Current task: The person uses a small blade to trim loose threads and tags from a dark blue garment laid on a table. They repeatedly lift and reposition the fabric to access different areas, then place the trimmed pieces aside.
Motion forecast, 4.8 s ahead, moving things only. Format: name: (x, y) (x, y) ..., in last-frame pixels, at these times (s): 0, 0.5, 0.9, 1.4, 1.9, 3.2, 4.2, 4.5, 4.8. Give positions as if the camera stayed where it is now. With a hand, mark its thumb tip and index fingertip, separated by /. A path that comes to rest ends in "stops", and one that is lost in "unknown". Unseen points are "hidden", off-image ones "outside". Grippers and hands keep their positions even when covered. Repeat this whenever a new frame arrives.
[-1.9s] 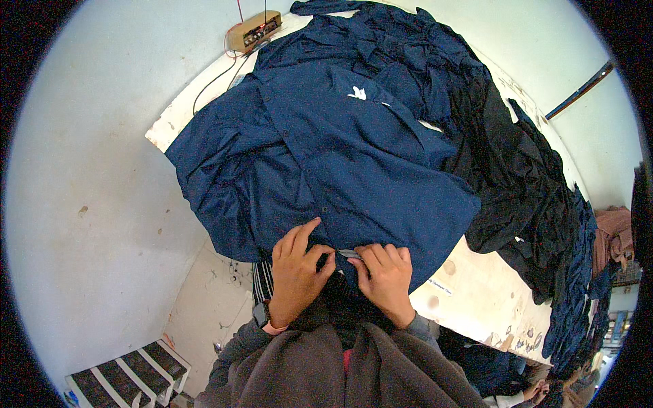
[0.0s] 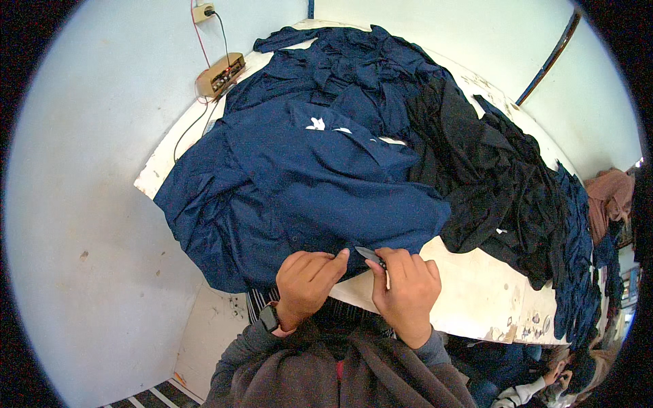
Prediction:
dark blue garment: (321, 209) (321, 199) (354, 273) (360, 230) (353, 240) (351, 244) (342, 246) stops
small thread snips: (373, 257) hidden hidden hidden (377, 202) (368, 206) (357, 215) stops
left hand: (343, 265)/(346, 252) (349, 253)/(368, 231) (218, 294)/(222, 269) (299, 136)/(299, 93) (325, 228)/(329, 212) (340, 230)/(337, 227) (330, 209)/(326, 209) (329, 208)/(325, 209) (322, 207)/(321, 208)
right hand: (375, 261)/(383, 252) (451, 312)/(452, 298) (595, 295)/(597, 290) (545, 244)/(555, 237) (359, 201)/(357, 197) (362, 206)/(359, 199) (344, 220)/(360, 217) (346, 219)/(360, 216) (338, 223)/(338, 212)

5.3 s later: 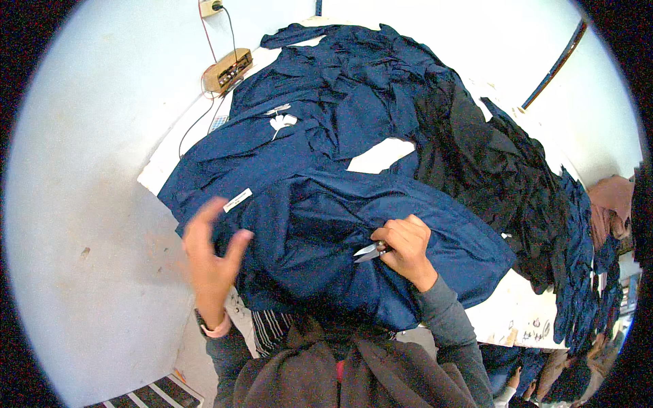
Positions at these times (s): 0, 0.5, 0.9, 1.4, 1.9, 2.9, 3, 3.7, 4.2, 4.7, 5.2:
dark blue garment: (342, 245) (354, 248) (352, 255) (344, 256) (367, 228) (362, 225) (351, 236) (377, 235) (375, 245) (384, 254) (373, 250)
small thread snips: (373, 250) (393, 264) (405, 267) (413, 244) (345, 263) (357, 257) (368, 253) hidden hidden (353, 227) (379, 208)
left hand: (246, 233)/(223, 203) (289, 267)/(285, 261) (269, 273)/(269, 266) (274, 261)/(279, 259) (314, 273)/(305, 258) (321, 266)/(319, 246) (318, 260)/(313, 234) (189, 179)/(189, 177) (269, 195)/(266, 191) (315, 235)/(327, 189) (318, 248)/(325, 229)
right hand: (376, 242)/(375, 238) (395, 250)/(398, 251) (411, 252)/(415, 255) (415, 235)/(419, 235) (325, 276)/(324, 251) (341, 268)/(351, 255) (363, 254)/(363, 242) (581, 153)/(579, 157) (475, 164)/(469, 162) (335, 238)/(338, 212) (349, 210)/(349, 211)

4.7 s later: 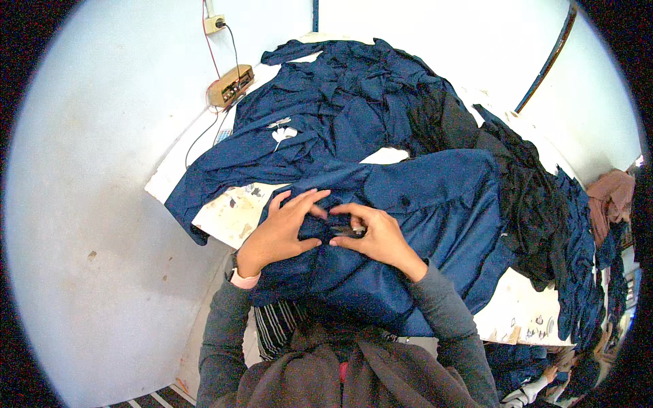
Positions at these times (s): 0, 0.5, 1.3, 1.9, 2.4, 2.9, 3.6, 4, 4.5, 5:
dark blue garment: (383, 255) (372, 251) (380, 213) (372, 215) (368, 218) (346, 243) (360, 239) (363, 232) (362, 224) (371, 221)
small thread snips: (352, 231) (375, 211) (372, 246) (334, 247) (316, 241) (363, 224) (379, 269) (362, 259) (354, 255) (362, 241)
left hand: (316, 239)/(327, 195) (319, 250)/(325, 232) (311, 228)/(303, 216) (286, 239)/(270, 230) (283, 235)/(261, 225) (169, 244)/(154, 238) (313, 255)/(308, 251) (211, 248)/(216, 245) (306, 249)/(300, 241) (252, 223)/(230, 200)
right hand: (335, 242)/(337, 217) (347, 213)/(347, 215) (338, 262)/(336, 248) (332, 252)/(337, 236) (323, 248)/(326, 236) (356, 230)/(366, 218) (359, 273)/(370, 264) (351, 266)/(361, 248) (338, 261)/(342, 239) (348, 246)/(351, 222)

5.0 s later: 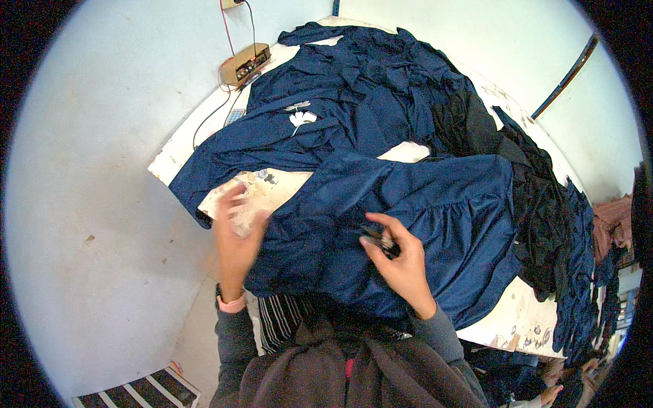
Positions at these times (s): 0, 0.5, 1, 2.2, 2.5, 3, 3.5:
dark blue garment: (393, 219) (401, 222) (387, 261) (394, 250) (402, 235) (395, 248) (400, 228)
small thread snips: (382, 240) (394, 244) (401, 231) (447, 281) (380, 276) (448, 259) (413, 253)
left hand: (266, 212)/(243, 186) (344, 252)/(327, 243) (346, 258)/(322, 249) (334, 245)/(326, 221) (346, 256)/(332, 227) (342, 258)/(317, 222) (341, 264)/(310, 228)
right hand: (366, 243)/(371, 219) (370, 246)/(375, 231) (381, 237)/(393, 226) (414, 283)/(413, 281) (379, 263)/(374, 250) (417, 245)/(416, 252) (383, 247)/(384, 248)

